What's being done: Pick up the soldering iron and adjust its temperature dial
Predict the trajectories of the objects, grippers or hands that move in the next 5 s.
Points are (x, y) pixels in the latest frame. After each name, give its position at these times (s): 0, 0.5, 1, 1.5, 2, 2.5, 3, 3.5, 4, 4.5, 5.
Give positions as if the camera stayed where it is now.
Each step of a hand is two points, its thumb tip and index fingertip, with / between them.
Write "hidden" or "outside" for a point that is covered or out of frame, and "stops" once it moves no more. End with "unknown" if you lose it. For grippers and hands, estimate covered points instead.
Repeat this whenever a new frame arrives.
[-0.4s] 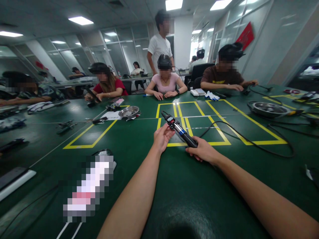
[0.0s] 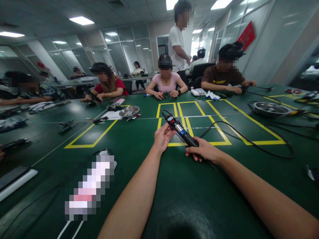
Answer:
right hand: (185, 150)/(187, 143) (187, 141)/(186, 139) (189, 144)/(187, 140) (186, 146)/(191, 137) (180, 149)/(187, 141) (185, 138)/(184, 142) (184, 148)/(189, 143) (185, 147)/(190, 145) stops

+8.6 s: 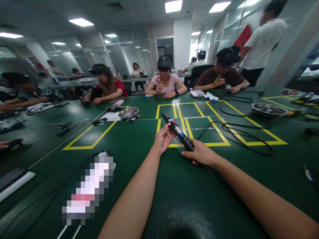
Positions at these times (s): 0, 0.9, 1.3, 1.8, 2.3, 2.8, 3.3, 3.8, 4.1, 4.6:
black corded soldering iron with blue band: (180, 134) (180, 134) (182, 132) (226, 122) (238, 127) (240, 126) (239, 127) (192, 126) (182, 133) (181, 135)
right hand: (182, 153)/(184, 146) (182, 150)/(189, 142) (185, 148)/(190, 147) (217, 126)/(220, 128) (234, 126)/(232, 126) (235, 126)/(231, 124) (230, 127)/(230, 127) (192, 141)/(194, 137) (189, 148)/(191, 143) (186, 150)/(191, 146)

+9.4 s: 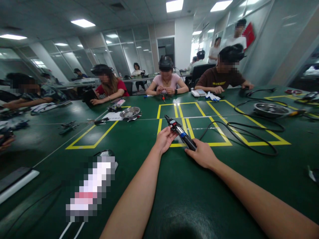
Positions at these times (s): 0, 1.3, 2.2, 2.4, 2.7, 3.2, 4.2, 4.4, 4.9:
black corded soldering iron with blue band: (183, 135) (182, 133) (232, 122) (241, 126) (239, 126) (217, 122) (180, 135) stops
right hand: (187, 149)/(192, 148) (187, 148)/(193, 146) (223, 124)/(223, 125) (234, 126)/(236, 125) (234, 126)/(233, 124) (208, 133)/(210, 132) (186, 148)/(186, 136) (186, 147)/(184, 139) (187, 145)/(185, 140)

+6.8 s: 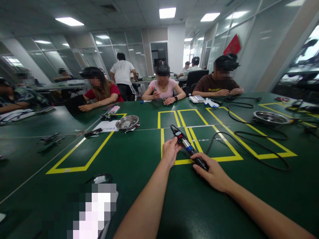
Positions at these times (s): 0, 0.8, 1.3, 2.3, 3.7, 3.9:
black corded soldering iron with blue band: (189, 148) (189, 148) (192, 152) (190, 152) (191, 153) (191, 155)
right hand: (196, 166)/(193, 159) (196, 166)/(192, 158) (198, 172)/(193, 162) (194, 170)/(197, 160) (212, 159)/(212, 172) (206, 163)/(205, 167)

